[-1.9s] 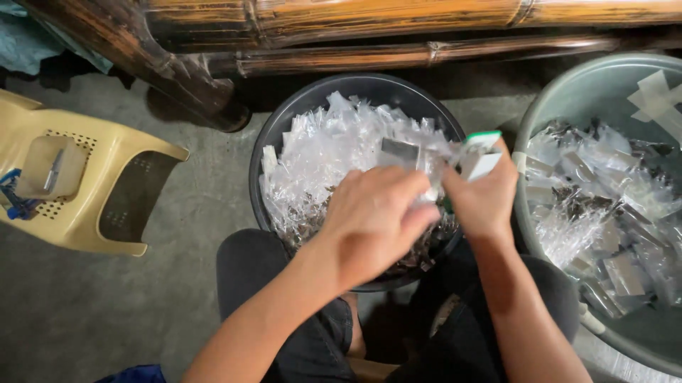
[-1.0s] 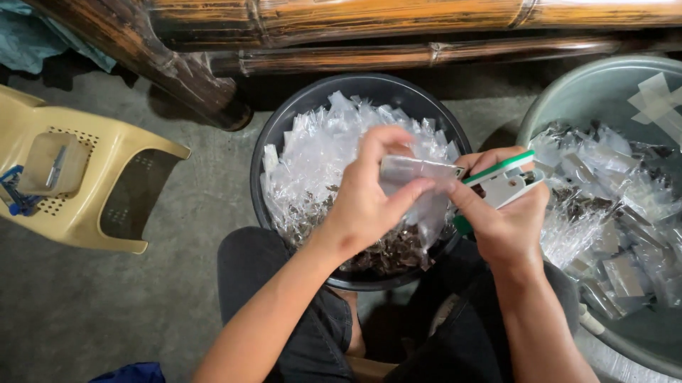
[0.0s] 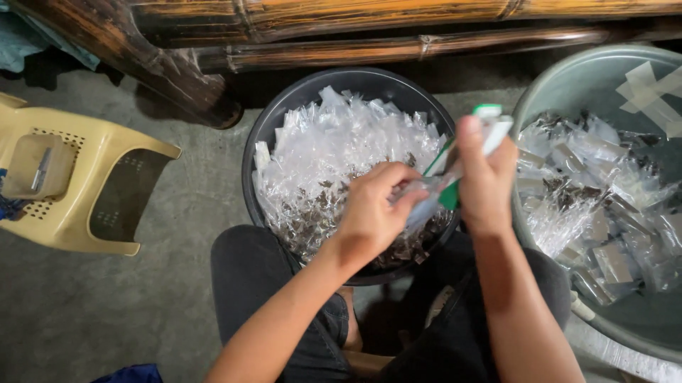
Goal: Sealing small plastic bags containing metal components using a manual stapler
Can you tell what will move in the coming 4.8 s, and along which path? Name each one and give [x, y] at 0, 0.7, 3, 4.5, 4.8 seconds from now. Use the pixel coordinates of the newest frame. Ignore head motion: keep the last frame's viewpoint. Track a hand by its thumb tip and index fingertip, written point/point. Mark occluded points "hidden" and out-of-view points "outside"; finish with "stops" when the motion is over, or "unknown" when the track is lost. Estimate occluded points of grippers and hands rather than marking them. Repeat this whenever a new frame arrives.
green and white stapler: [469, 155] [497, 172] outside [538, 363] [618, 318]
clear plastic bags on a header card: [422, 202] [406, 198] outside [580, 234] [580, 234]
printed paper label card: hidden hidden hidden [524, 339] [549, 286]
left hand: [432, 193]/[423, 183] [399, 185]/[383, 171] [374, 257]/[376, 237] [405, 256]/[411, 237] [516, 295]/[541, 237]
right hand: [468, 118]/[464, 148] [464, 166]/[485, 159] outside [515, 348]/[528, 343] [565, 309]/[584, 295]

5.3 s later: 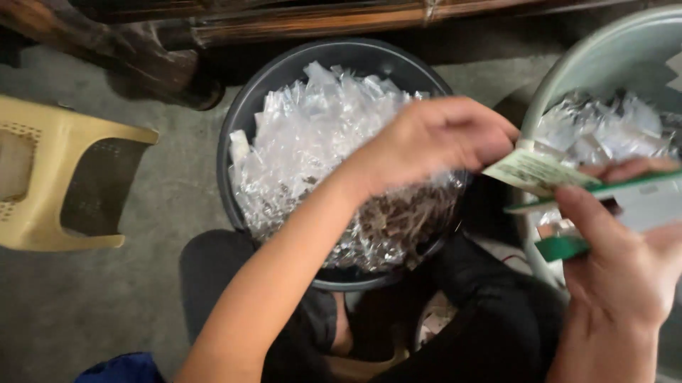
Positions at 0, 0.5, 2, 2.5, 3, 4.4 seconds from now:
green and white stapler: [607, 213] [633, 200] [553, 203] [485, 180] [582, 168] [508, 235]
printed paper label card: [536, 173] [541, 169] [399, 217] [412, 224] [496, 144] hidden
small clear bag of dark pieces: hidden [389, 156] [408, 246] [413, 261] [447, 163] [403, 255]
left hand: [497, 147]/[515, 138] [393, 140]/[386, 149] [400, 233]/[394, 226] [437, 234]/[422, 218] [419, 61]/[416, 62] [391, 235]/[405, 235]
right hand: [564, 191]/[621, 181] [569, 183]/[615, 176] [570, 163]/[566, 156] [505, 131]/[475, 163] [515, 154]/[560, 141] [415, 222]/[472, 224]

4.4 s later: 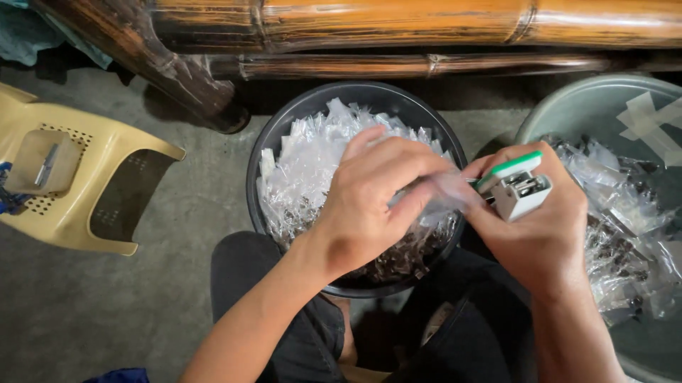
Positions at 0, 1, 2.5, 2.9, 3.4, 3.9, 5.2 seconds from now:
green and white stapler: [514, 186] [499, 158] [528, 176] [493, 167] [525, 198] [517, 192] [537, 183]
printed paper label card: hidden hidden [462, 190] [442, 185] [410, 176] [454, 181] [411, 192]
small clear bag of dark pieces: [442, 202] [441, 205] [457, 179] [434, 188] [435, 212] [439, 217] [413, 219]
small clear bag of dark pieces: hidden hidden [398, 122] [437, 165] [448, 191] [440, 214] hidden
left hand: [436, 184]/[450, 176] [444, 192]/[445, 189] [381, 124]/[385, 128] [452, 235]/[439, 206] [460, 198]/[453, 109] [445, 188]/[456, 189] [403, 200]/[397, 192]
right hand: [447, 184]/[489, 181] [506, 126]/[490, 149] [490, 182]/[504, 174] [449, 166]/[474, 158] [464, 201]/[499, 182] [460, 191]/[492, 181] [512, 162]/[531, 164]

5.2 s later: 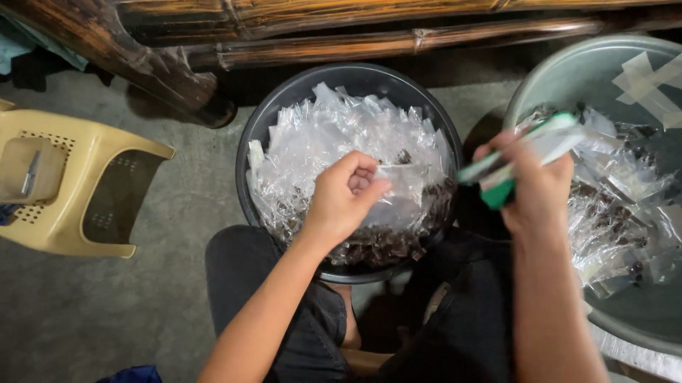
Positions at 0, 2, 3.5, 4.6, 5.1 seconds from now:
green and white stapler: [524, 156] hidden [558, 356] [573, 210] [574, 174]
printed paper label card: [403, 174] hidden [549, 274] hidden hidden
small clear bag of dark pieces: [400, 202] [652, 104] [574, 234] hidden hidden
printed paper label card: hidden hidden hidden [527, 192] [509, 155]
small clear bag of dark pieces: hidden hidden hidden [363, 116] [382, 107]
left hand: [388, 184]/[381, 176] [383, 237]/[389, 222] [408, 262]/[412, 245] [358, 93]/[356, 110] [389, 113]/[376, 118]
right hand: [497, 137]/[517, 137] outside [534, 344]/[546, 331] [564, 193]/[586, 181] [535, 163]/[573, 149]

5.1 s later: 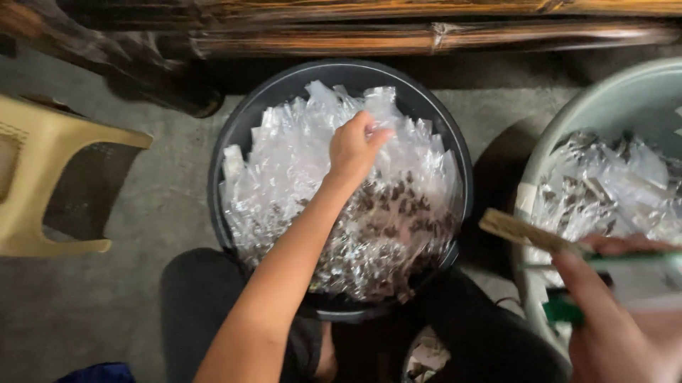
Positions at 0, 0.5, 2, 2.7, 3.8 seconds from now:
green and white stapler: [613, 285] [501, 241] [586, 269] [593, 269] [538, 319]
printed paper label card: [526, 233] [459, 225] [409, 241] [508, 218] [409, 313]
small clear bag of dark pieces: [380, 122] [423, 252] [407, 290] [460, 226] [383, 351]
small clear bag of dark pieces: hidden hidden hidden [320, 138] [415, 255]
left hand: [388, 131]/[373, 134] [406, 260]/[393, 272] [425, 265]/[410, 270] [323, 151]/[328, 156] [351, 316]/[369, 373]
right hand: [560, 254]/[619, 248] [448, 234]/[476, 228] [581, 228]/[535, 245] [530, 238]/[588, 232] [432, 294]/[472, 294]

